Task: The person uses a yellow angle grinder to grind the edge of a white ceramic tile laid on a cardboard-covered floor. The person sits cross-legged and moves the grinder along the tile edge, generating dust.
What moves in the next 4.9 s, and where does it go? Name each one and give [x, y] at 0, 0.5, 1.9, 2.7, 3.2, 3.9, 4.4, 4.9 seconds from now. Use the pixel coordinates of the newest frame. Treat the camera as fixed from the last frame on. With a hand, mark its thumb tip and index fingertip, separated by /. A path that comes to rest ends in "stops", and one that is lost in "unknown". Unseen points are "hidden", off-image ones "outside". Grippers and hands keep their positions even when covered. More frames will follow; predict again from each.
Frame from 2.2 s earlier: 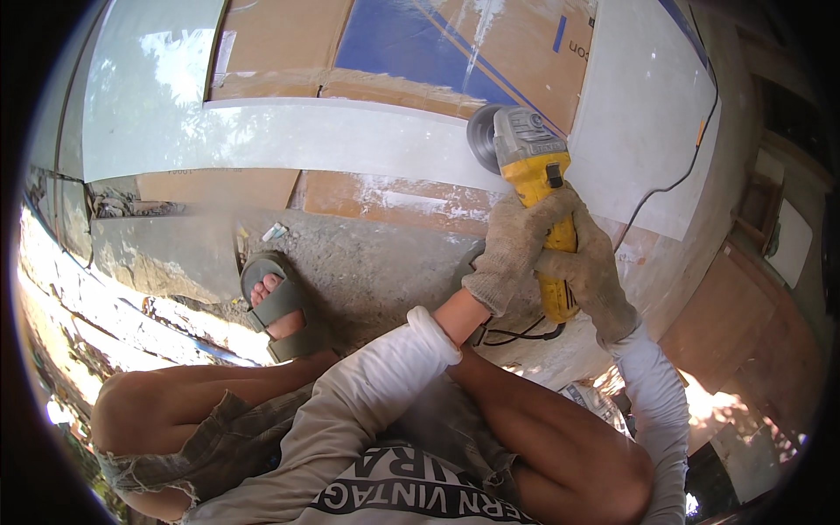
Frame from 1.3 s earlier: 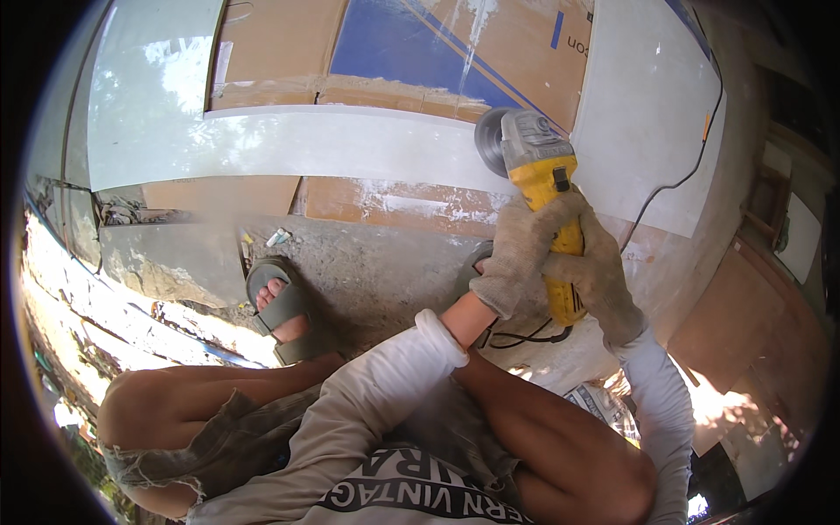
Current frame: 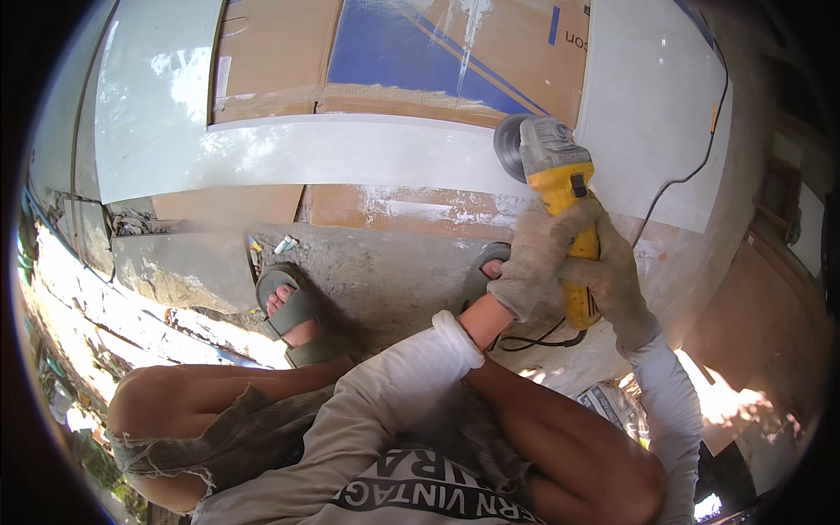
yellow angle grinder: [566, 206] [572, 211] [547, 207] [554, 209] [561, 211] [569, 213] [564, 214] [552, 205]
left hand: [588, 203]/[586, 201] [592, 209]/[588, 208] [571, 205]/[567, 199] [578, 208]/[577, 202] [584, 211]/[581, 204] [590, 213]/[585, 209] [586, 213]/[584, 209] [578, 205]/[576, 198]
right hand: [561, 265]/[566, 201] [561, 268]/[571, 210] [542, 263]/[559, 191] [552, 264]/[566, 194] [556, 264]/[564, 204] [564, 268]/[568, 214] [558, 270]/[569, 202] [549, 262]/[563, 189]

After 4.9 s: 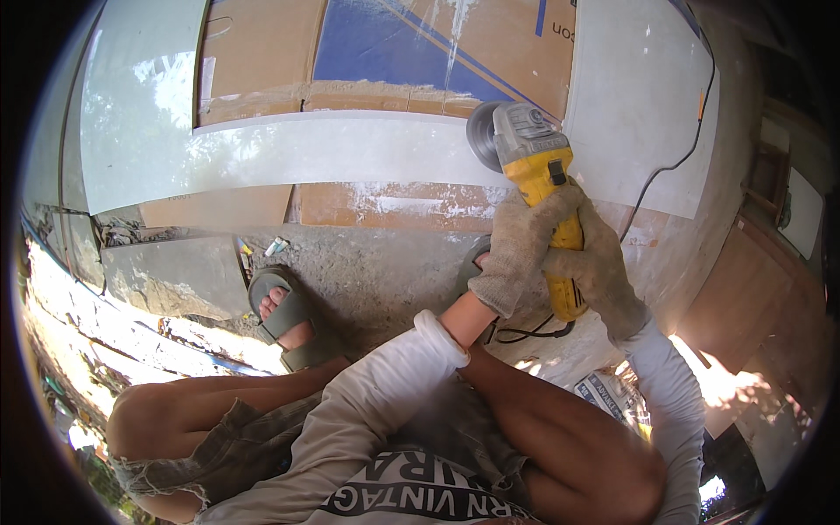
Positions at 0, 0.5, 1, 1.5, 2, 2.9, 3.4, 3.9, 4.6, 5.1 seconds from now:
yellow angle grinder: [543, 196] [548, 197] [558, 201] [565, 200] [569, 202] [548, 195] [553, 197] [563, 199] [570, 200] [573, 203]
left hand: [569, 195]/[567, 188] [574, 196]/[571, 191] [582, 198]/[576, 195] [586, 197]/[581, 196] [589, 198]/[586, 200] [573, 192]/[570, 189] [578, 196]/[573, 194] [586, 196]/[580, 196] [591, 196]/[584, 199] [592, 201]/[588, 204]
right hand: [544, 253]/[554, 179] [549, 253]/[557, 182] [557, 256]/[561, 194] [564, 256]/[567, 194] [566, 256]/[571, 197] [549, 254]/[555, 184] [555, 255]/[560, 187] [565, 258]/[569, 190] [571, 254]/[570, 205] [574, 256]/[572, 205]

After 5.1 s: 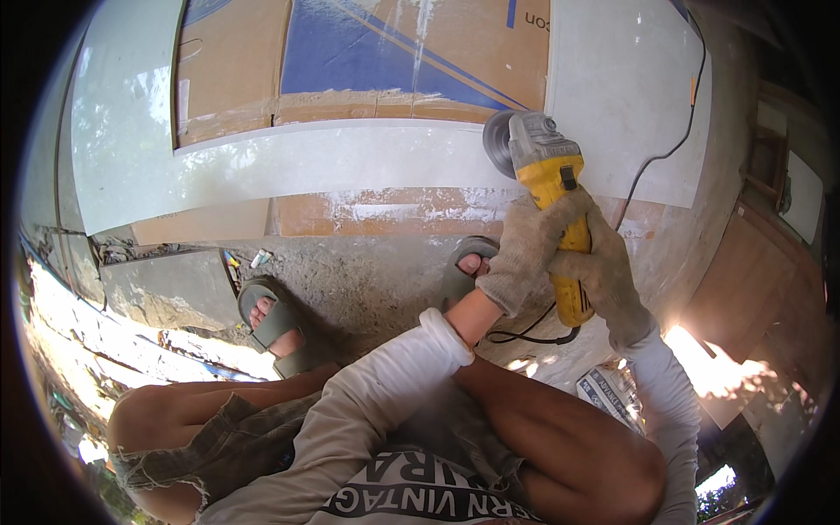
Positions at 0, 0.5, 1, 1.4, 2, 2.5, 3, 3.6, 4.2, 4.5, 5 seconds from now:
yellow angle grinder: [555, 199] [543, 199] [533, 197] [543, 199] [552, 200] [557, 200] [553, 203] [480, 182] [460, 178] [469, 179] [490, 185]
left hand: [575, 197]/[573, 200] [566, 196]/[563, 195] [558, 191]/[555, 188] [567, 194]/[562, 194] [574, 196]/[571, 196] [577, 196]/[574, 198] [573, 198]/[568, 196] [503, 167]/[506, 165] [483, 168]/[489, 164] [492, 167]/[495, 167] [511, 177]/[514, 177]
right hand: [555, 256]/[554, 202] [544, 260]/[547, 191] [534, 258]/[540, 185] [544, 257]/[544, 196] [555, 259]/[553, 204] [554, 260]/[556, 201] [547, 262]/[553, 194] [488, 249]/[492, 163] [459, 248]/[474, 159] [473, 246]/[484, 163] [492, 250]/[499, 171]

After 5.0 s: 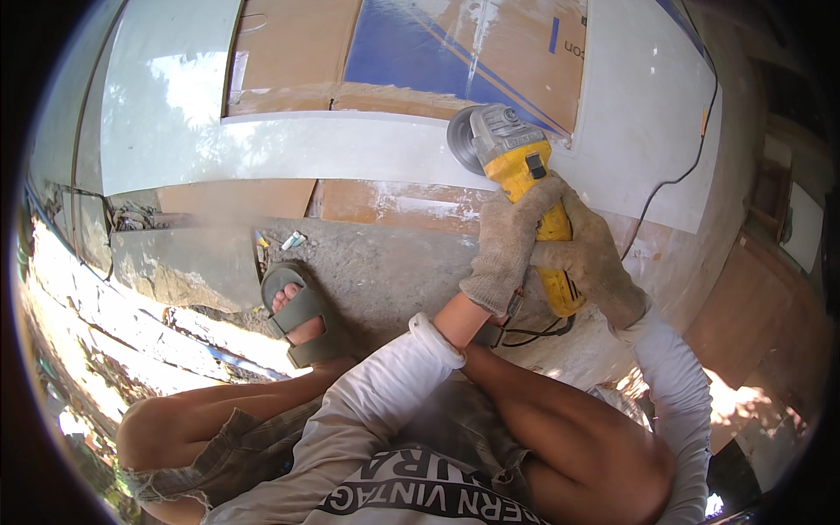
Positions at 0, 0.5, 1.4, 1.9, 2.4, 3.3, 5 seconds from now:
yellow angle grinder: [529, 190] [543, 196] [572, 207] [559, 196] [552, 195] [572, 205] [548, 196]
left hand: [550, 183]/[548, 186] [567, 191]/[562, 194] [594, 206]/[590, 206] [582, 193]/[577, 192] [575, 189]/[569, 192] [594, 201]/[587, 203] [572, 190]/[567, 190]
right hand: [530, 247]/[536, 180] [543, 251]/[551, 190] [573, 260]/[575, 210] [561, 251]/[564, 187] [552, 250]/[563, 184] [574, 256]/[578, 198] [551, 252]/[560, 180]

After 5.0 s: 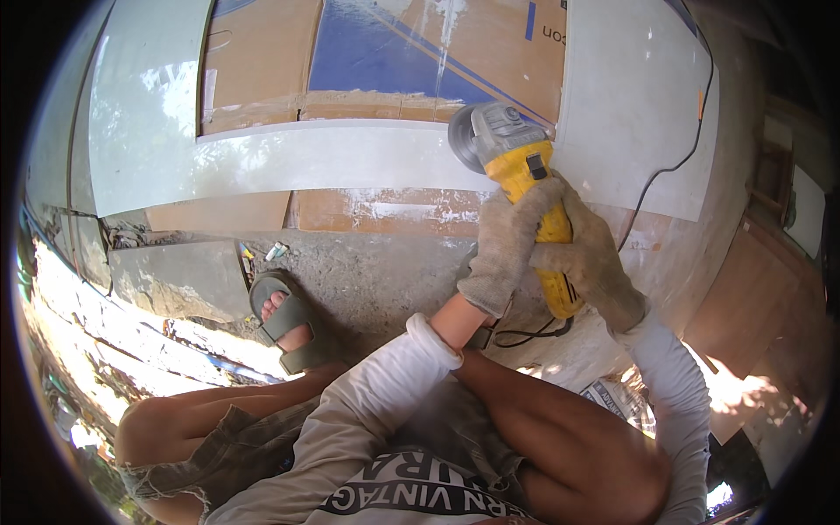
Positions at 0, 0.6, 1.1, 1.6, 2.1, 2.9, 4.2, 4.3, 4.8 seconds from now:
yellow angle grinder: [529, 190] [544, 193] [556, 196] [563, 203] [569, 186] [567, 186] [552, 185] [550, 185] [557, 190]
left hand: [553, 183]/[551, 183] [569, 187]/[566, 188] [581, 193]/[576, 193] [586, 203]/[582, 201] [600, 199]/[580, 193] [594, 185]/[587, 185] [576, 178]/[570, 183] [575, 179]/[571, 183] [582, 183]/[576, 189]
right hand: [532, 250]/[543, 172] [545, 249]/[557, 179] [557, 251]/[565, 187] [560, 260]/[574, 189] [558, 306]/[585, 226] [572, 280]/[595, 218] stops

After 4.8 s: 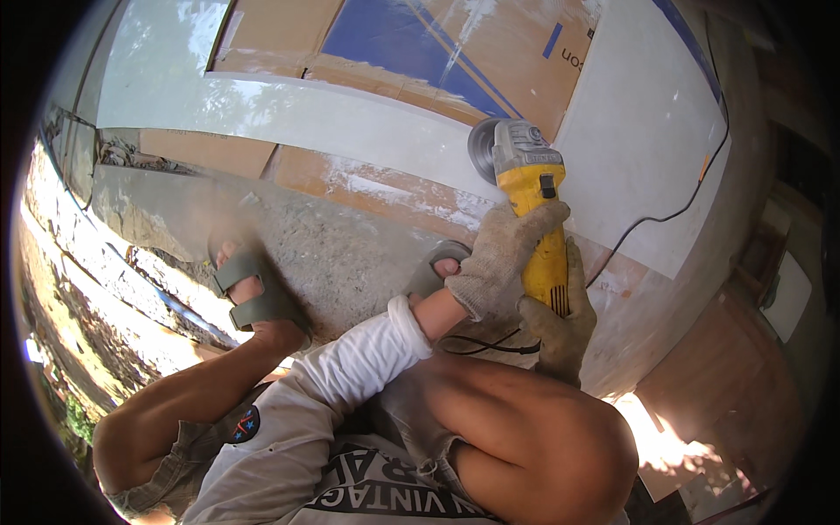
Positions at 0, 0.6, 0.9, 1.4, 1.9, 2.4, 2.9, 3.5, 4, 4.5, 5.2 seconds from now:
yellow angle grinder: [535, 209] [542, 214] [545, 217] [550, 224] [525, 200] [525, 203] [530, 205] [535, 207] [539, 211] [545, 215] [532, 201]
left hand: [561, 206]/[555, 212] [569, 210]/[560, 217] [570, 214]/[563, 218] [577, 234]/[570, 227] [552, 195]/[549, 204] [551, 202]/[545, 204] [557, 203]/[551, 209] [563, 204]/[554, 210] [565, 212]/[555, 218] [570, 214]/[562, 220] [560, 202]/[552, 203]

